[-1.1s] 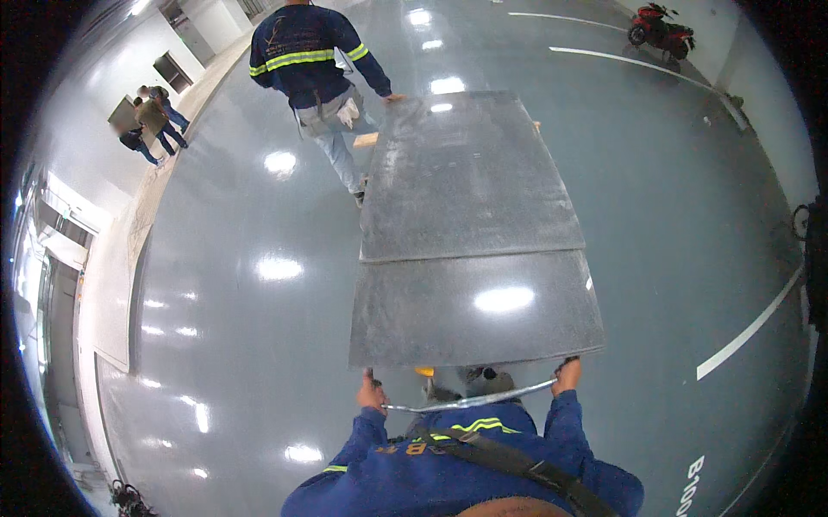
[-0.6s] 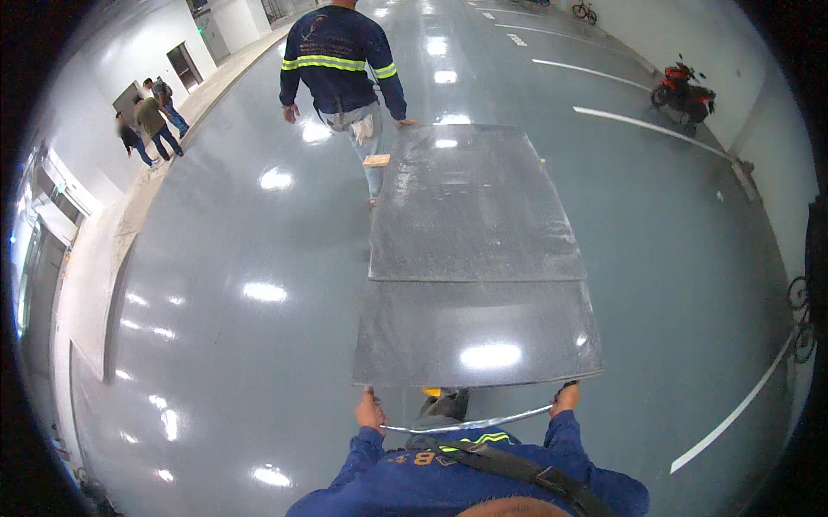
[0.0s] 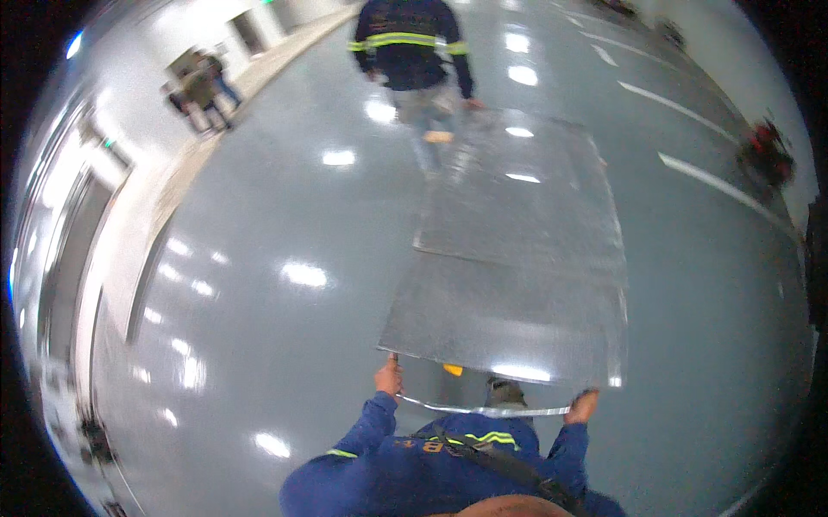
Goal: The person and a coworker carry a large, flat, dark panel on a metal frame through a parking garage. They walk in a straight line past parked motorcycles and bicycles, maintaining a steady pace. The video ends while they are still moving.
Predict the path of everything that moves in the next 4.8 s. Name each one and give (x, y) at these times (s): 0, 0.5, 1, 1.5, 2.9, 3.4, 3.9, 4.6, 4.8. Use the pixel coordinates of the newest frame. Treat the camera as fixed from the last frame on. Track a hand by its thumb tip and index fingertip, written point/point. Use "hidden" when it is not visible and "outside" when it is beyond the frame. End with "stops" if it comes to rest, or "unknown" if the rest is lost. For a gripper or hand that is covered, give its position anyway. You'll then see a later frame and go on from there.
large dark gray stacked panels: (517, 248) (522, 195) (521, 150) (516, 93) (497, 27) (497, 15) (488, 5) outside outside
cart with metal handlebar: (483, 408) (500, 356) (505, 288) (510, 180) (494, 63) (496, 43) (490, 27) (481, 9) (476, 6)
left hand: (395, 350)/(401, 365) (413, 306)/(419, 322) (420, 241)/(429, 261) (430, 145)/(435, 163) (444, 47)/(450, 56) (453, 31)/(458, 38) (451, 21)/(456, 27) (451, 3)/(454, 9) (447, 2)/(450, 7)
right hand: (598, 381)/(587, 386) (613, 332)/(602, 344) (612, 271)/(603, 277) (594, 178)/(590, 182) (552, 67)/(550, 69) (548, 44)/(545, 49) (533, 26)/(530, 27) (519, 11)/(517, 12) (510, 7)/(509, 7)

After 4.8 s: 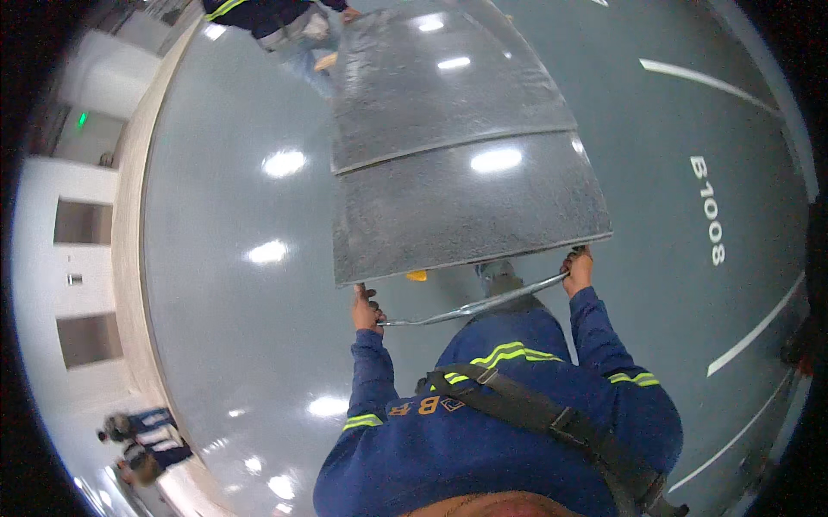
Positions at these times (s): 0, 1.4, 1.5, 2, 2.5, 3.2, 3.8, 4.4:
large dark gray stacked panels: (459, 133) outside outside outside outside outside outside outside
cart with metal handlebar: (472, 306) (409, 70) (404, 58) (387, 15) outside outside outside outside
left hand: (358, 281)/(376, 289) (329, 80)/(340, 85) (330, 68)/(339, 73) (329, 29)/(334, 33) outside/(325, 2) outside outside outside
right hand: (579, 246)/(576, 249) (484, 41)/(482, 42) (478, 28)/(476, 29) outside outside outside outside outside

